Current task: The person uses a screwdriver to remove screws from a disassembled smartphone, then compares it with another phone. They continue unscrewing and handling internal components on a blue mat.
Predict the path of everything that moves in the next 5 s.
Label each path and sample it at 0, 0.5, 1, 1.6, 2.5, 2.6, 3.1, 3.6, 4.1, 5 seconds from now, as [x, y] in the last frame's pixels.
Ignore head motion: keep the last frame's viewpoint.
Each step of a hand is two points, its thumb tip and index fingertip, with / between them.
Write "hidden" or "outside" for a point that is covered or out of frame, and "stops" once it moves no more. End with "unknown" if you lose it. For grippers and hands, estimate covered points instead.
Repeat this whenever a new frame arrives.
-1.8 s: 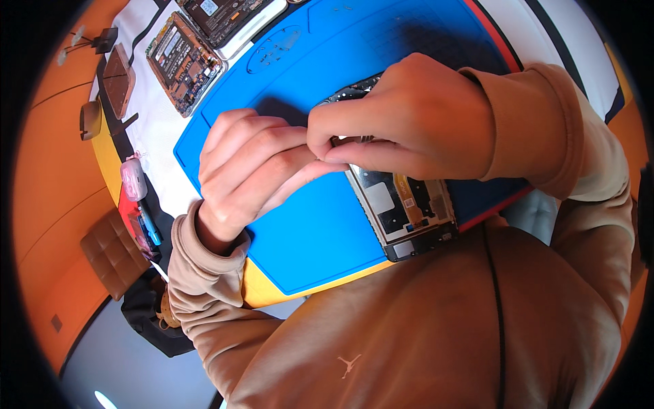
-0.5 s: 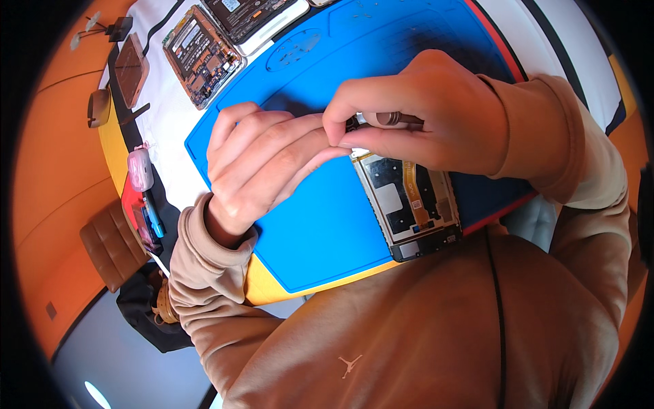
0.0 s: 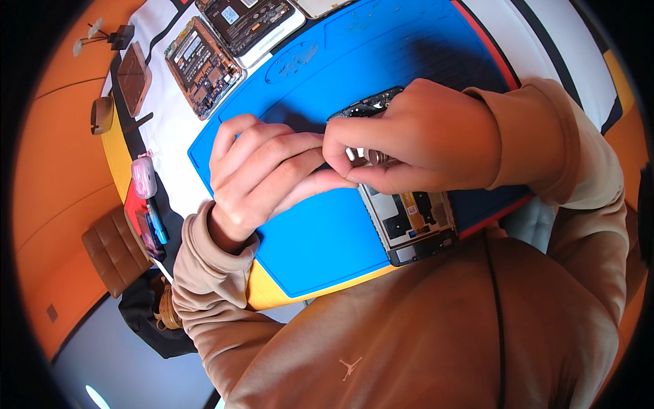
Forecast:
opened smartphone with orange flex cable: [406, 199] [406, 199] [406, 199] [406, 199] [406, 199] [406, 199] [406, 199] [406, 199] [391, 177] [377, 186]
metal motherboard cover plate: [370, 106] [370, 106] [370, 106] [371, 130] [369, 138] [368, 134] [382, 141] outside outside outside
gray precision screwdriver: [372, 156] outside hidden hidden hidden hidden hidden outside outside outside
left hand: [337, 179]/[318, 150] [323, 153]/[320, 141] [318, 144]/[327, 106] [309, 131]/[323, 113] [296, 131]/[311, 114] [297, 132]/[313, 114] [298, 132]/[313, 116] [299, 130]/[314, 117] [328, 188]/[364, 127] [365, 224]/[342, 127]
right hand: [357, 175]/[350, 165] outside/[442, 6] [403, 139]/[377, 85] [397, 140]/[359, 100] [383, 131]/[362, 92] [386, 140]/[361, 88] [389, 164]/[375, 128] outside [403, 12]/[423, 39] [384, 18]/[356, 45]

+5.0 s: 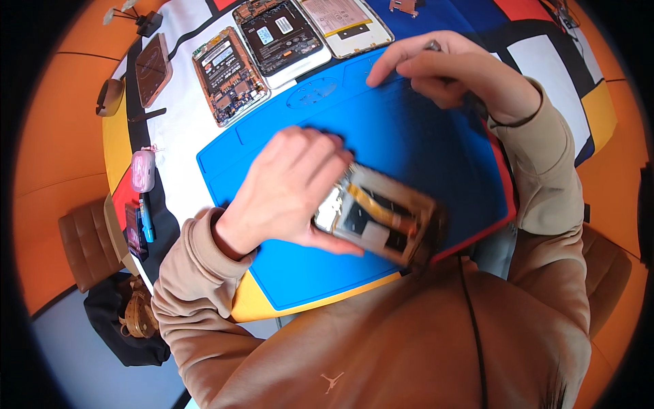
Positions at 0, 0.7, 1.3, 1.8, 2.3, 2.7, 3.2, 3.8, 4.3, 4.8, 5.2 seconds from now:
opened smartphone with orange flex cable: [370, 210] [345, 159] [354, 162] stops
gray precision screwdriver: [435, 53] [448, 58] [424, 63] [422, 71] [425, 70] [423, 75] [426, 74] [424, 75] [424, 81] [427, 80] [429, 79]
left hand: [355, 243]/[348, 155] [349, 194]/[298, 148] [354, 214]/[371, 153] [356, 209]/[376, 146] [359, 209]/[378, 144] [360, 209]/[379, 145] [361, 208]/[379, 145] [361, 208]/[381, 143] [364, 207]/[384, 142] stops
right hand: [399, 70]/[371, 88] [412, 14]/[404, 40] [397, 51]/[393, 7] [411, 45]/[396, 15] [418, 47]/[398, 18] [420, 50]/[400, 25] [411, 53]/[403, 29] [404, 63]/[407, 56] [415, 78]/[424, 63] [425, 80]/[438, 61] [435, 83]/[444, 60]

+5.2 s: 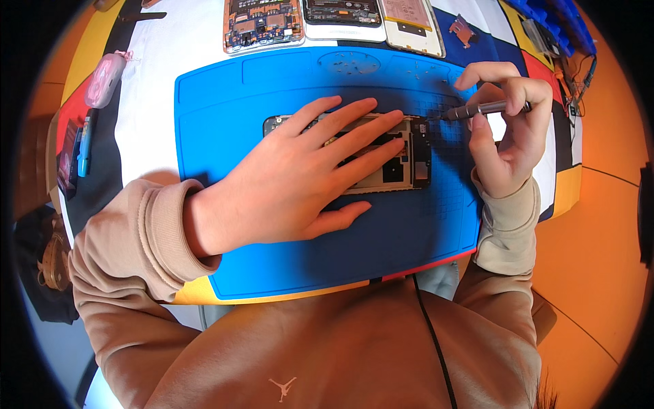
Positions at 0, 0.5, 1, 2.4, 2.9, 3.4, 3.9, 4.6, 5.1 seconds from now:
gray precision screwdriver: [477, 109] [465, 109] [467, 105] [469, 112] [473, 107] [472, 108] [471, 108] [486, 131] [480, 130]
right hand: [475, 114]/[505, 103] [463, 116]/[493, 102] [456, 99]/[488, 96] [460, 103]/[493, 110] [467, 103]/[495, 101] [471, 110]/[497, 102] [468, 107]/[502, 103] [481, 120]/[517, 118] [477, 119]/[511, 119]

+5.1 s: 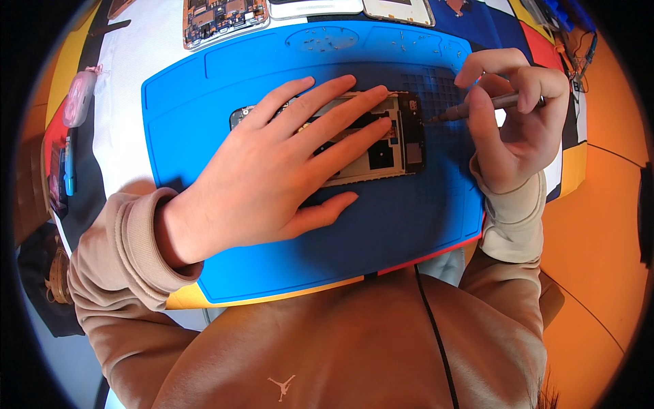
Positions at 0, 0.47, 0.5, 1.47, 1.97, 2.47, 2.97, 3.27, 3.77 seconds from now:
right hand: [477, 93]/[516, 94] [467, 98]/[513, 99] [467, 98]/[514, 101] [473, 110]/[522, 102] [473, 102]/[520, 100] [471, 105]/[519, 107] [480, 104]/[520, 104] [488, 105]/[534, 105] [486, 103]/[532, 103]

